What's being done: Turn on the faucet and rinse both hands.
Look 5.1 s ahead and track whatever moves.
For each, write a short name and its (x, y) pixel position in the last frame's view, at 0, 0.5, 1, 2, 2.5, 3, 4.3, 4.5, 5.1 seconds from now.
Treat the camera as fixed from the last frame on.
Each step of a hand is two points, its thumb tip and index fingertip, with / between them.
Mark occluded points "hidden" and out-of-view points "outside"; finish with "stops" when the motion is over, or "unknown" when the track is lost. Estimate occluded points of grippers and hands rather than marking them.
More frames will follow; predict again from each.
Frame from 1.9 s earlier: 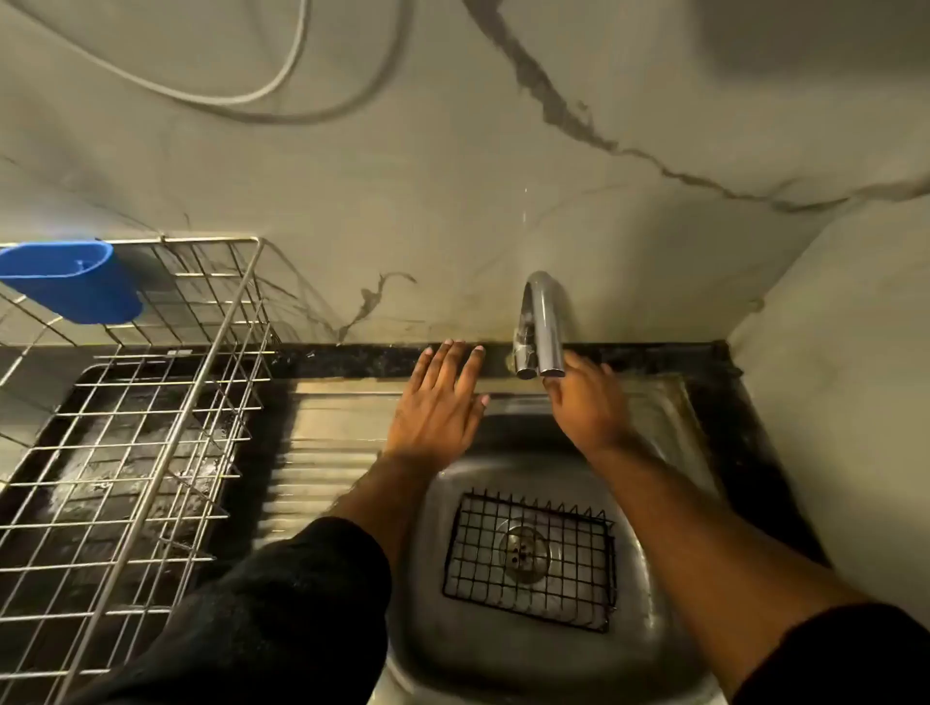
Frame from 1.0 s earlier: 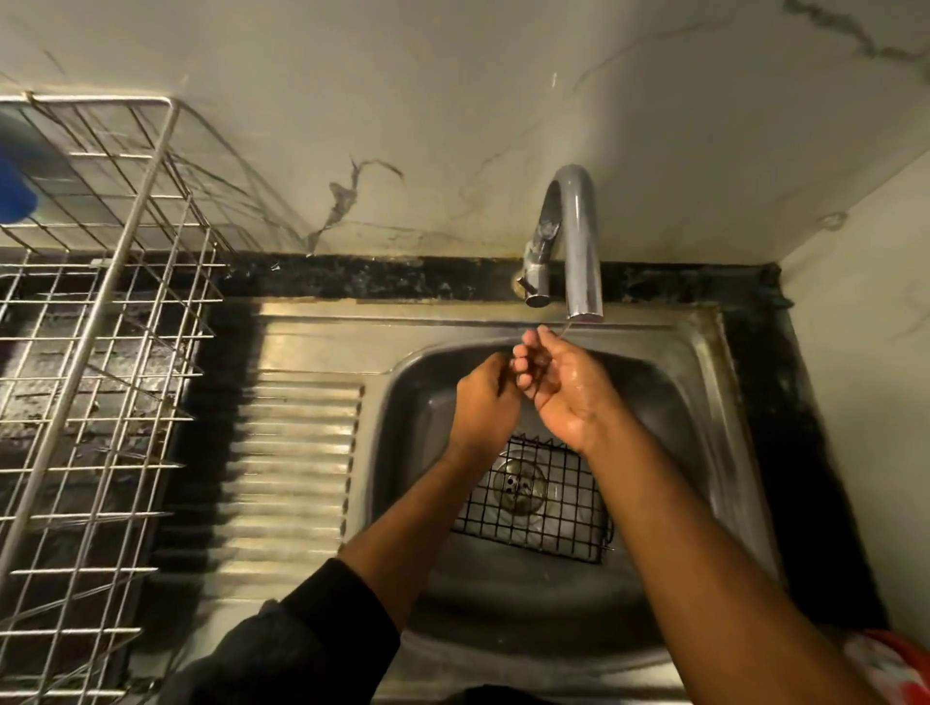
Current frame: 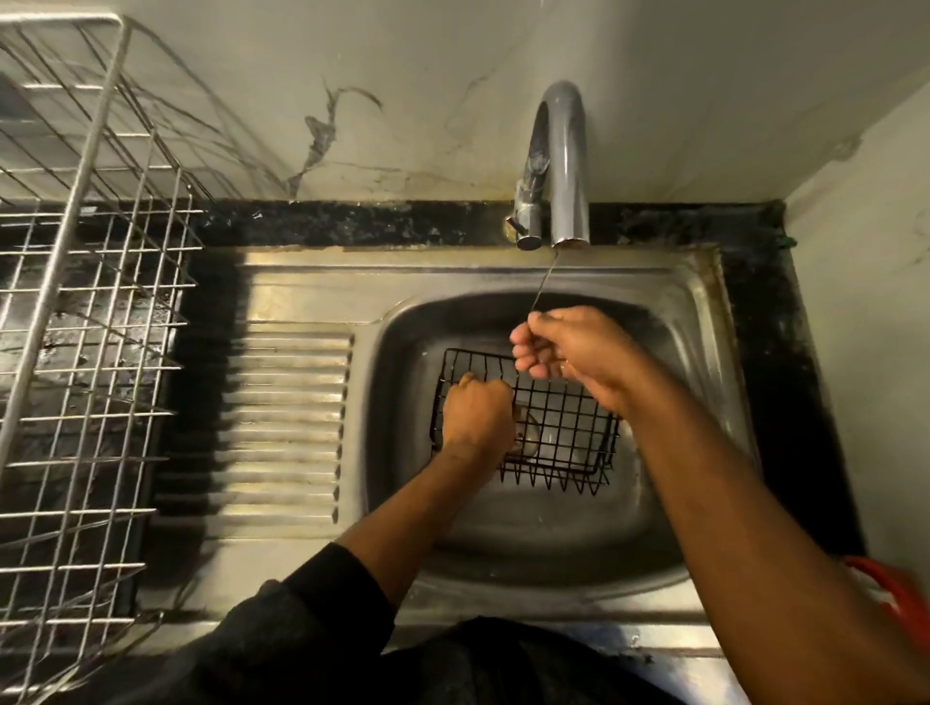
black wire draining basket: (527, 423) (541, 407) (512, 391) (501, 425) (520, 403) (588, 374) (646, 407) (641, 394) (626, 405)
left hand: (516, 403)/(502, 407) (516, 382)/(499, 397) (477, 372)/(478, 377) (465, 372)/(463, 396) (459, 356)/(464, 394) (504, 293)/(503, 313) (447, 238)/(510, 218) (466, 220)/(523, 212) (581, 259)/(588, 303)
right hand: (533, 318)/(514, 342) (578, 268)/(553, 280) (484, 358)/(464, 332) (484, 318)/(488, 255) (558, 263)/(549, 261) (651, 317)/(663, 360) (665, 338)/(679, 374) (655, 318)/(682, 363) (649, 305)/(695, 360)

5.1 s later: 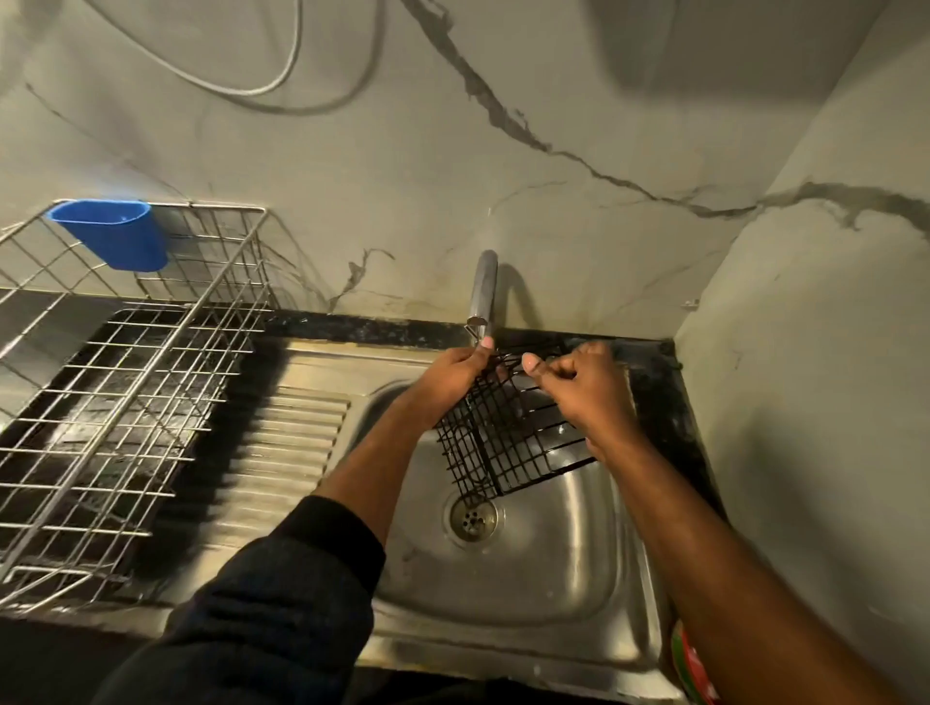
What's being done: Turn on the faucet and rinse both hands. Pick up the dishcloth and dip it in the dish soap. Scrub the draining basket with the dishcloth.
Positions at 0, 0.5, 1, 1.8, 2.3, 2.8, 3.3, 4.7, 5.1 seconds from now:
black wire draining basket: (513, 424) (456, 441) (422, 448) (514, 501) (531, 514) (557, 529) (544, 521) (462, 452) (454, 475)
pale green dishcloth: hidden hidden hidden (741, 687) (730, 677) (754, 645) (781, 609) (507, 420) (460, 426)
left hand: (489, 334)/(502, 369) (439, 385)/(446, 405) (392, 406)/(419, 420) (520, 476)/(518, 460) (564, 493)/(566, 487) (581, 500)/(584, 503) (567, 491)/(575, 492) (434, 402)/(435, 416) (431, 414)/(445, 424)
right hand: (522, 357)/(552, 393) (484, 341)/(483, 343) (477, 342)/(471, 333) (637, 505)/(616, 542) outside/(777, 660) (707, 649)/(731, 635) (762, 598)/(778, 573) (513, 433)/(519, 419) (474, 449)/(469, 424)

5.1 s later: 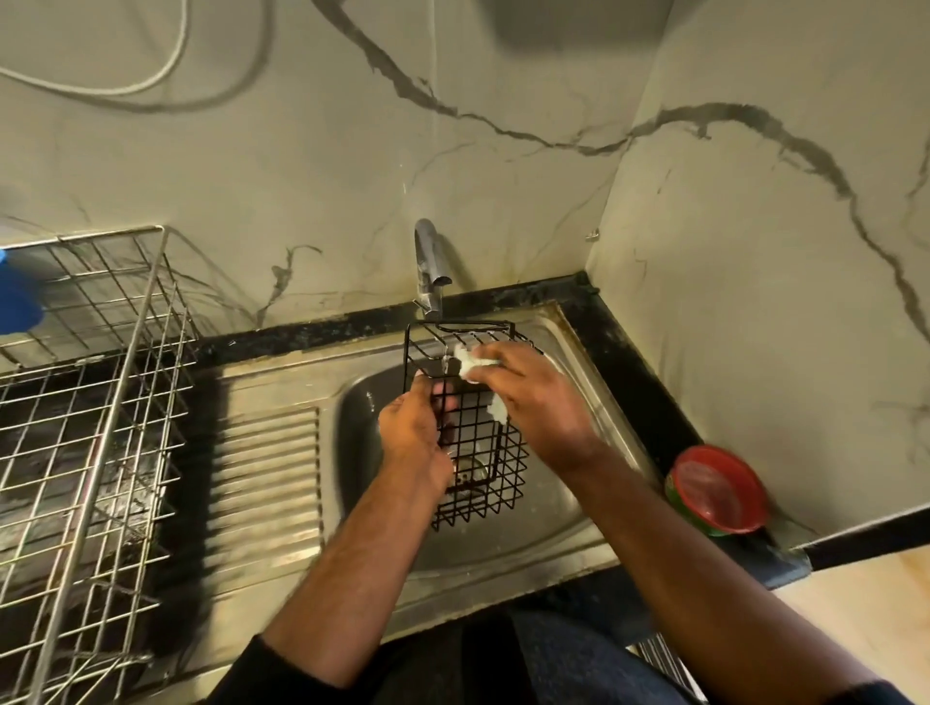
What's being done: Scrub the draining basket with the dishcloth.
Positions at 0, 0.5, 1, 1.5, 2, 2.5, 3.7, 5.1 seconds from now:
black wire draining basket: (468, 422) (444, 433) (433, 427) (420, 418) (429, 431) (460, 406) (437, 422) (450, 423)
pale green dishcloth: (475, 366) (438, 380) (432, 386) (437, 403) (480, 399) (494, 352) (440, 399) (524, 361)
left hand: (430, 374)/(444, 380) (394, 389)/(422, 390) (377, 396)/(403, 394) (366, 396)/(390, 392) (373, 391)/(396, 392) (415, 391)/(419, 399) (370, 380)/(376, 377) (371, 421)/(390, 399)
right hand: (486, 387)/(473, 369) (470, 402)/(442, 389) (459, 400)/(436, 393) (467, 412)/(448, 408) (473, 400)/(473, 380) (487, 355)/(485, 330) (464, 393)/(431, 386) (540, 335)/(509, 324)

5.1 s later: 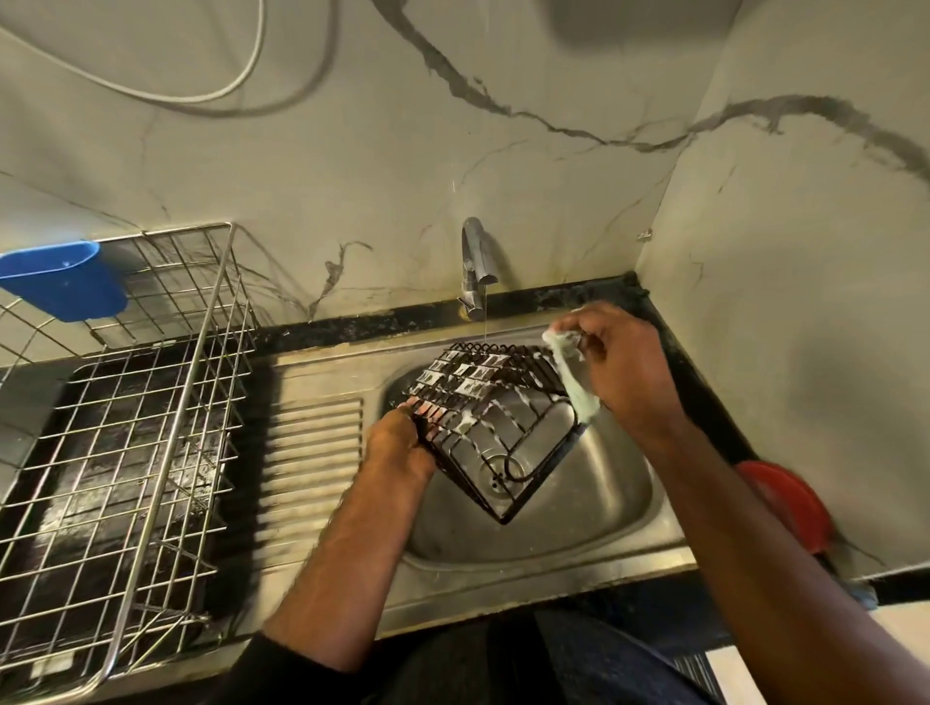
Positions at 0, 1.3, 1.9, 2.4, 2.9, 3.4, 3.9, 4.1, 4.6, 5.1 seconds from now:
black wire draining basket: (490, 422) (489, 427) (469, 415) (498, 429) (473, 422) (459, 441) (477, 438) (481, 426) (497, 397) (464, 424)
pale green dishcloth: (568, 363) (553, 303) (534, 397) (476, 314) (535, 393) (523, 370) (555, 326) (546, 317) (589, 353) (523, 359)
left hand: (413, 414)/(431, 395) (427, 349)/(427, 395) (374, 375)/(396, 394) (404, 367)/(428, 391) (386, 390)/(407, 404) (384, 374)/(400, 398) (488, 413)/(460, 427) (518, 420)/(486, 428) (518, 386)/(489, 406) (521, 416)/(490, 411)
right hand: (585, 337)/(554, 325) (558, 294)/(558, 264) (567, 415)/(540, 404) (503, 328)/(477, 308) (585, 397)/(558, 394) (536, 342)/(522, 325) (552, 339)/(555, 278) (560, 323)/(546, 294) (607, 350)/(580, 338) (541, 358)/(511, 330)

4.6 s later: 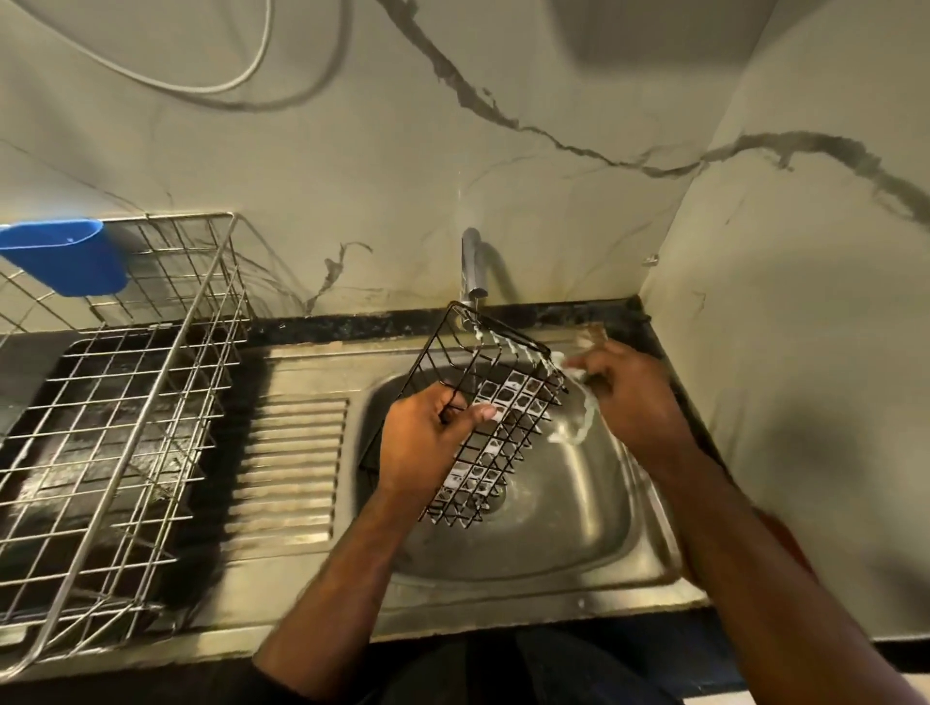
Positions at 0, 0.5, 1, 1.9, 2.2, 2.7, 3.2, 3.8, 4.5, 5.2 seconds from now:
black wire draining basket: (472, 414) (438, 437) (447, 419) (486, 407) (487, 411) (477, 405) (480, 411) (482, 407) (450, 415) (453, 421)
pale green dishcloth: (573, 378) (501, 378) (511, 383) (584, 360) (552, 355) (489, 363) (484, 367) (580, 358) (470, 369) (522, 351)
left hand: (494, 405)/(464, 422) (496, 436)/(467, 426) (493, 435)/(478, 423) (382, 369)/(399, 394) (408, 368)/(415, 389) (398, 364)/(412, 381) (417, 371)/(434, 384) (383, 348)/(389, 379) (431, 365)/(470, 377) (390, 345)/(447, 380)
right hand: (591, 376)/(565, 361) (520, 379)/(491, 348) (518, 369)/(511, 360) (597, 348)/(587, 344) (568, 370)/(562, 350) (522, 376)/(490, 348) (505, 390)/(467, 360) (606, 356)/(589, 330) (500, 384)/(465, 356) (543, 348)/(518, 324)

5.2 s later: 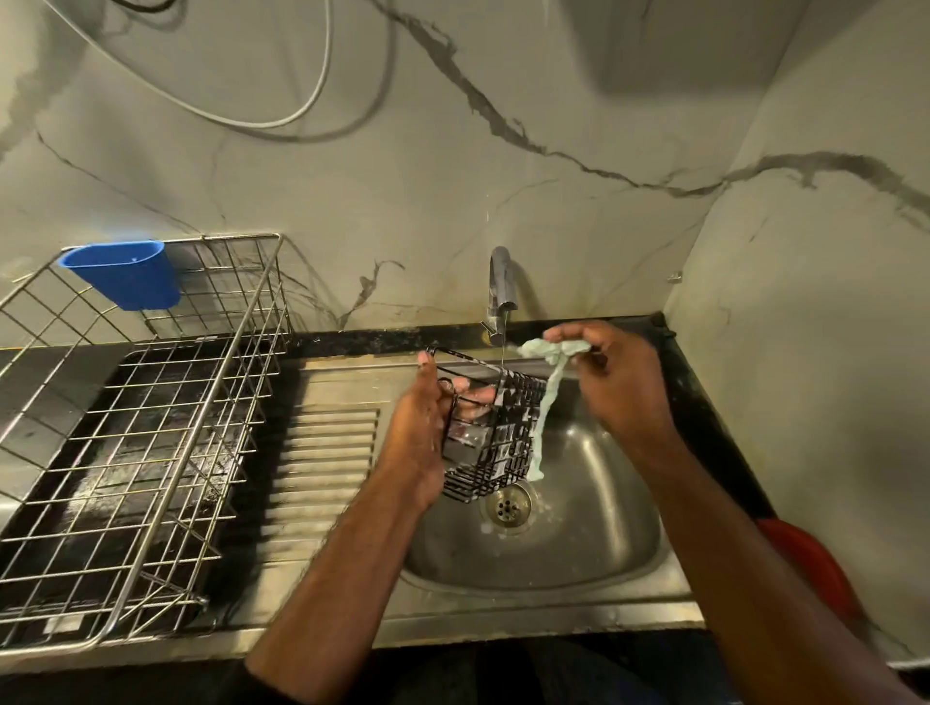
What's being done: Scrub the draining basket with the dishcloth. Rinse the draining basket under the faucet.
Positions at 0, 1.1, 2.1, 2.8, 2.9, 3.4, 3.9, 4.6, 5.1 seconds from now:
black wire draining basket: (487, 426) (532, 456) (529, 434) (528, 436) (537, 441) (634, 460) (656, 469) (532, 448) (478, 433)
pale green dishcloth: (552, 359) (479, 426) (476, 376) (590, 404) (619, 397) (772, 492) (795, 556) (764, 556) (764, 556)
left hand: (429, 352)/(480, 387) (449, 355)/(473, 405) (427, 368)/(459, 412) (441, 371)/(459, 405) (460, 376)/(467, 405) (588, 378)/(583, 407) (608, 384)/(609, 415) (466, 383)/(464, 405) (410, 398)/(424, 417)
right hand: (573, 356)/(549, 333) (481, 425)/(458, 408) (485, 376)/(463, 359) (583, 398)/(582, 386) (628, 399)/(631, 387) (818, 473)/(815, 472) (845, 490)/(848, 479) (598, 429)/(592, 424) (514, 335)/(496, 340)

